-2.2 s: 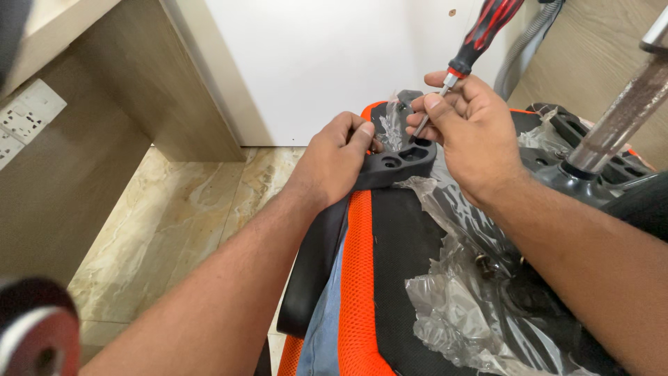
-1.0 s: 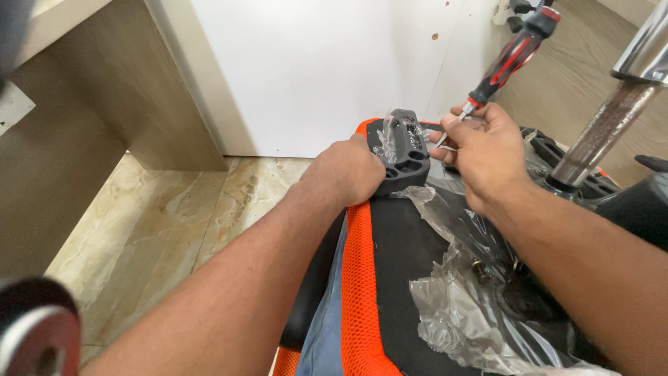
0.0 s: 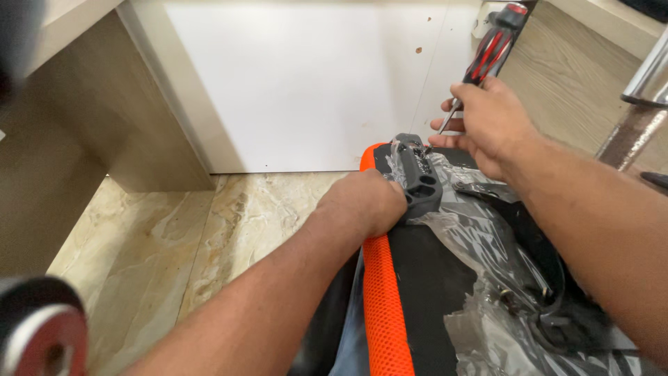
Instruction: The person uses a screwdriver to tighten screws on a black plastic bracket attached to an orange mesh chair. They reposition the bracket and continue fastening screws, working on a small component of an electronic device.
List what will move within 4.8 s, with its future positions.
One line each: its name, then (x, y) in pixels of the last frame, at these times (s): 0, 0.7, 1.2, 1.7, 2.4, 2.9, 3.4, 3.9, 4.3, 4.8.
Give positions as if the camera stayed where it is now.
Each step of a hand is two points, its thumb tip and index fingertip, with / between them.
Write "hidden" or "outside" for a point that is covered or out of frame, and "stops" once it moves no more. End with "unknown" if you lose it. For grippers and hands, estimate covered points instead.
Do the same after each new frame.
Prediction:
red and black screwdriver: (479, 71) (485, 107) (489, 113) (499, 114) (535, 98) (527, 94) (465, 114) (529, 97) (514, 103) (605, 104)
orange mesh office chair: (517, 277) (517, 277) (517, 277) (517, 277) (517, 277) (517, 277) (517, 277) (517, 277) (517, 277) (554, 286)
black plastic armrest bracket: (371, 214) (341, 207) stops
small dark screw: hidden hidden (444, 173) hidden hidden (479, 184) hidden hidden hidden (467, 164)
left hand: (389, 186)/(376, 202) (457, 200)/(445, 194) (447, 170)/(431, 168) (438, 198)/(443, 186) (453, 182)/(445, 184) (482, 197)/(469, 192) (450, 147)/(447, 148) (461, 199)/(444, 191) (462, 203)/(454, 185) (462, 170)/(459, 155)
right hand: (457, 87)/(455, 90) (479, 110)/(465, 125) (483, 116)/(470, 127) (493, 113)/(478, 126) (529, 100)/(508, 112) (529, 89)/(499, 102) (452, 116)/(437, 121) (525, 97)/(519, 95) (509, 108)/(499, 105) (632, 84)/(595, 87)

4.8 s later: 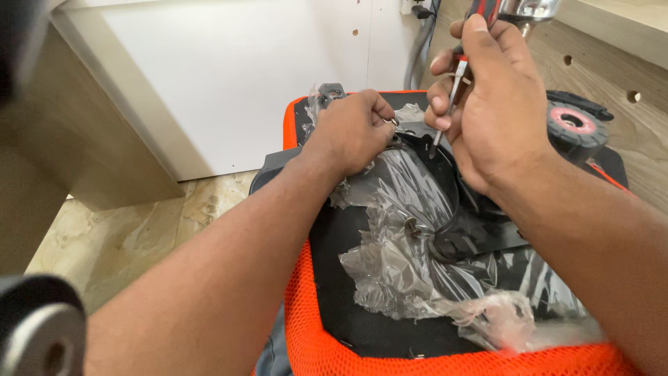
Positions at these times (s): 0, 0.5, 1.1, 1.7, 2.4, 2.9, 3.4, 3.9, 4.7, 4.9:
red and black screwdriver: (469, 44) (484, 93) (482, 93) (490, 99) (499, 104) (490, 107) (493, 107) (510, 102) (536, 80) (540, 82)
orange mesh office chair: (459, 209) (461, 217) (464, 226) (464, 226) (464, 226) (464, 226) (464, 226) (464, 226) (453, 204) (453, 207)
small dark screw: (392, 122) (407, 152) (429, 197) (425, 197) (406, 208) (394, 217) (405, 219) (406, 215) (408, 208) (409, 206)
left hand: (388, 127)/(386, 116) (427, 178)/(425, 159) (430, 219)/(423, 208) (423, 217)/(421, 210) (387, 192)/(398, 184) (378, 183)/(382, 173) (409, 219)/(396, 210) (421, 205)/(415, 200) (413, 192)/(406, 201) (411, 192)/(401, 200)
right hand: (480, 23)/(461, 31) (493, 74)/(465, 87) (495, 84)/(469, 75) (513, 78)/(482, 87) (525, 84)/(494, 94) (508, 94)/(481, 93) (516, 89)/(484, 91) (542, 84)/(506, 97) (562, 67)/(529, 73) (563, 69)/(536, 74)

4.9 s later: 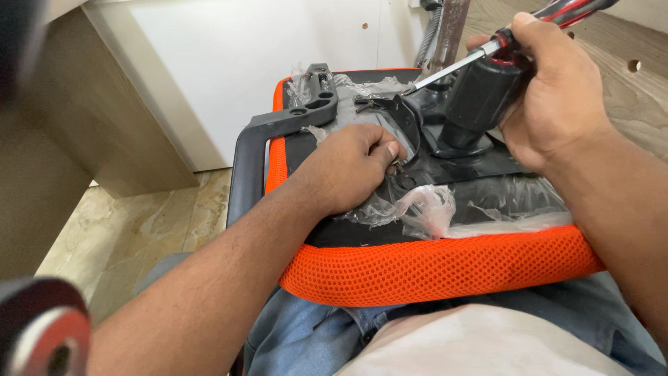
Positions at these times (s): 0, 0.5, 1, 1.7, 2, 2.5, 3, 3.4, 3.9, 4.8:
red and black screwdriver: (511, 35) (515, 38) (509, 41) (506, 41) (504, 44) (492, 34) (504, 22) (503, 22) (507, 28) (508, 25)
left hand: (398, 147)/(391, 159) (391, 144)/(391, 155) (407, 159)/(399, 162) (411, 166)/(404, 167) (401, 147)/(387, 159) (393, 142)/(383, 151) (394, 150)/(384, 158) (393, 149)/(382, 159) (390, 147)/(381, 155) (407, 153)/(401, 158)
right hand: (530, 20)/(508, 29) (540, 17)/(509, 31) (528, 22)/(506, 33) (526, 23)/(502, 32) (525, 26)/(499, 36) (511, 21)/(472, 44) (500, 15)/(492, 23) (495, 14)/(479, 30) (494, 23)/(481, 36) (535, 1)/(502, 14)

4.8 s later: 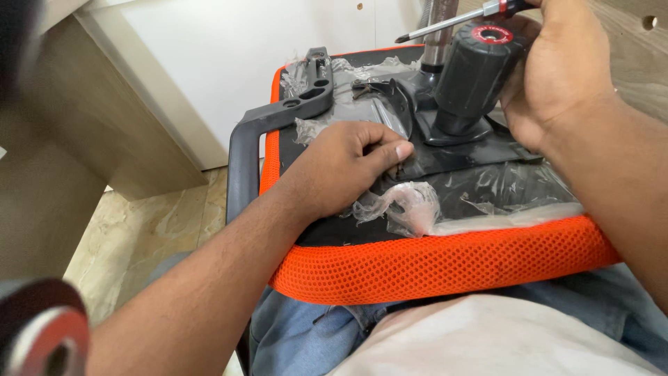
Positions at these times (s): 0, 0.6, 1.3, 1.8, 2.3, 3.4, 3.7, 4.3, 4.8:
red and black screwdriver: (514, 4) (510, 7) outside (473, 39) (444, 41) (413, 40) (400, 47) (395, 48) (404, 48)
left hand: (406, 150)/(402, 154) (411, 154)/(407, 157) (412, 155)/(398, 164) (415, 160)/(398, 160) (409, 163)/(391, 163) (416, 169)/(398, 170) (412, 166)/(393, 167) (402, 159)/(388, 160) (402, 166)/(389, 166)
right hand: outside outside outside (441, 54)/(441, 49) (420, 59)/(426, 24) (393, 49)/(397, 40) (394, 90)/(381, 64) (388, 106)/(395, 105) (389, 120)/(406, 114)

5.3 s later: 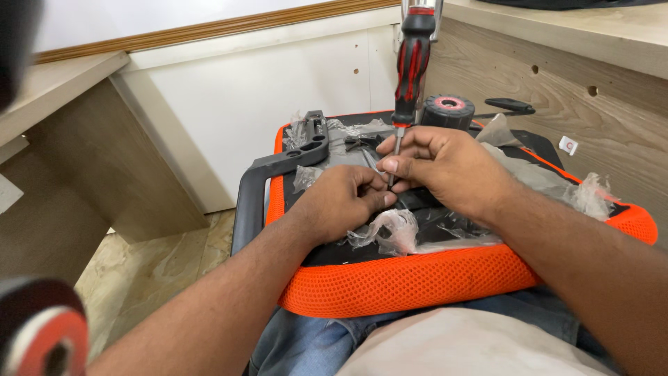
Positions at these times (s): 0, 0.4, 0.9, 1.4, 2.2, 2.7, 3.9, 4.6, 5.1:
red and black screwdriver: (405, 108) (399, 111) (401, 113) (393, 112) (398, 112) (399, 113) (398, 113) (388, 114) (399, 114)
left hand: (390, 202)/(386, 200) (393, 201)/(377, 200) (389, 206)/(381, 207) (393, 203)/(380, 205) (389, 209)/(375, 206) (389, 206)/(379, 209) (389, 206)/(380, 206) (389, 210)/(379, 206) (390, 211)/(370, 210)
right hand: (390, 162)/(382, 156) (384, 169)/(394, 168) (389, 164)/(377, 156) (384, 163)/(384, 161) (387, 162)/(390, 158) (386, 160)/(380, 160) (387, 157)/(378, 153) (379, 162)/(380, 159) (385, 160)/(376, 136)

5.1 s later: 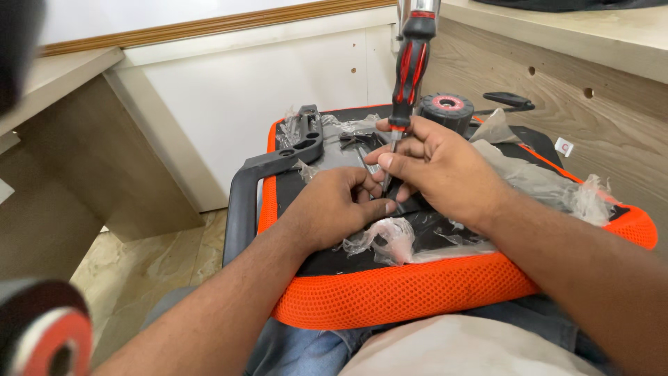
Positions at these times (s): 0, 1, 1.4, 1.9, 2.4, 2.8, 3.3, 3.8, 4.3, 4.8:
red and black screwdriver: (402, 111) (387, 115) (397, 113) (404, 111) (389, 119) (398, 115) (389, 122) (384, 119) stops
left hand: (390, 210)/(371, 208) (389, 209)/(366, 209) (392, 204)/(376, 208) (392, 206)/(379, 209) (394, 211)/(370, 213) (392, 208)/(375, 214) (395, 211)/(377, 216) (390, 211)/(372, 215) (387, 210)/(367, 218) (397, 217)/(361, 195)
right hand: (387, 158)/(377, 133) (376, 167)/(381, 166) (385, 165)/(378, 158) (391, 155)/(379, 136) (381, 170)/(386, 168) (388, 163)/(374, 158) (382, 170)/(376, 166) (383, 160)/(371, 165) (376, 165)/(368, 167) (377, 165)/(367, 163)

